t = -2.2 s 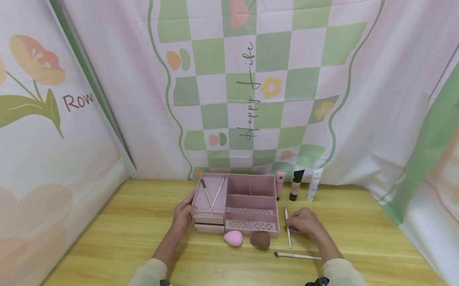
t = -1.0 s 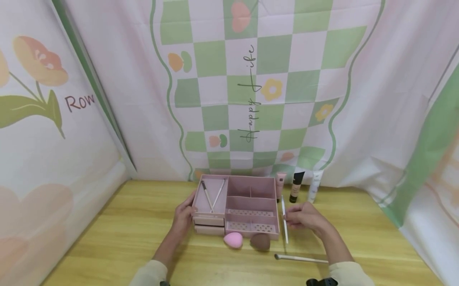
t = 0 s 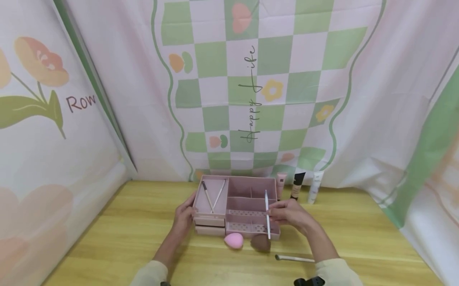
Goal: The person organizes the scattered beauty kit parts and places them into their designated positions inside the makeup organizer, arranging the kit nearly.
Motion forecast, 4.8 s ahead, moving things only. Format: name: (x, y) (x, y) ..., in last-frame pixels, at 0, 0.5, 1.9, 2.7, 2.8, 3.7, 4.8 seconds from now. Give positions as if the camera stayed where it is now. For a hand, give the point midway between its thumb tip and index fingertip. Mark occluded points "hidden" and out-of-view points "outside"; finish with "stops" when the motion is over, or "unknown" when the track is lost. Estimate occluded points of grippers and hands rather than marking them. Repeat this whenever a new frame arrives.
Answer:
slim white makeup brush with gray tip: (268, 214) (258, 211) (230, 199) (227, 196) (227, 196) (223, 197) (223, 197)
right hand: (277, 211) (267, 208) (240, 195) (236, 193) (236, 193) (237, 192) (277, 207)

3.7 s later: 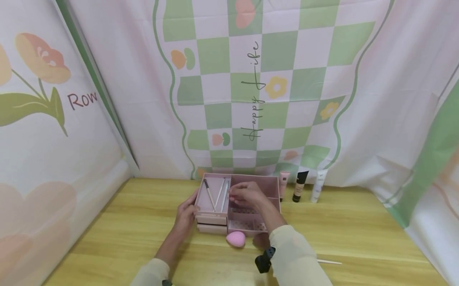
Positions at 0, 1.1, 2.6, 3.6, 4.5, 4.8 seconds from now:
white makeup brush with dark bristles: (323, 261) (323, 261) (303, 258) (300, 234) (273, 197) (264, 193)
right hand: (239, 191) (279, 206) (310, 260) (309, 237) (279, 198) (272, 194)

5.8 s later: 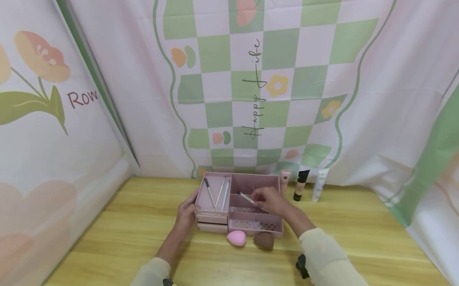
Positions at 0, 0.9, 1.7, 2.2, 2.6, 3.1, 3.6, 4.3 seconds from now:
white makeup brush with dark bristles: (256, 203) (252, 209) (251, 211) stops
right hand: (263, 204) (259, 210) (260, 206) (259, 209) (255, 223) (249, 238) stops

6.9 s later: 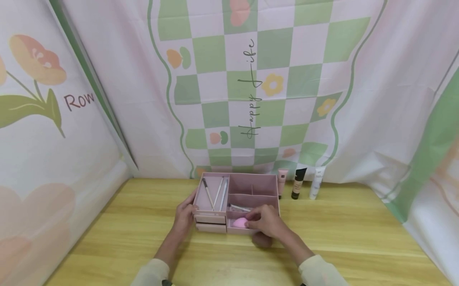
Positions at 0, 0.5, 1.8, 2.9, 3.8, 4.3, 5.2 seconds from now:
brown makeup sponge: (263, 239) (263, 239) (264, 240) (263, 228) (264, 221) stops
right hand: (255, 222) (262, 222) (275, 245) (276, 230) (276, 222) stops

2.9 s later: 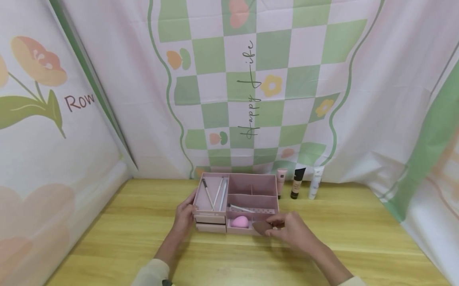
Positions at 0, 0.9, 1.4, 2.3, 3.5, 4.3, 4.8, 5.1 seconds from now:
right hand: (275, 229) (275, 222) (275, 222) (277, 220) (330, 175) (328, 167) (324, 171) (326, 173)

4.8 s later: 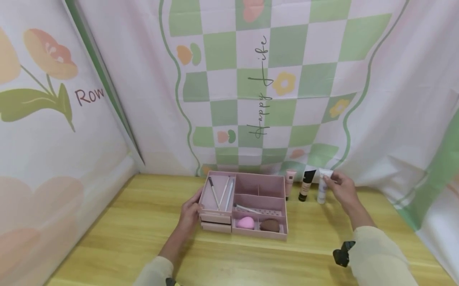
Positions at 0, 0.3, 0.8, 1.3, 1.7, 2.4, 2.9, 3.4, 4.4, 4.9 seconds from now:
white cosmetic tube: (323, 186) (324, 186) (326, 187) (324, 182) (314, 175) (284, 173) (266, 172) (257, 175) (255, 185) (255, 185)
right hand: (335, 174) (337, 176) (340, 175) (338, 169) (328, 162) (295, 160) (279, 161) (269, 165) (266, 180) (266, 179)

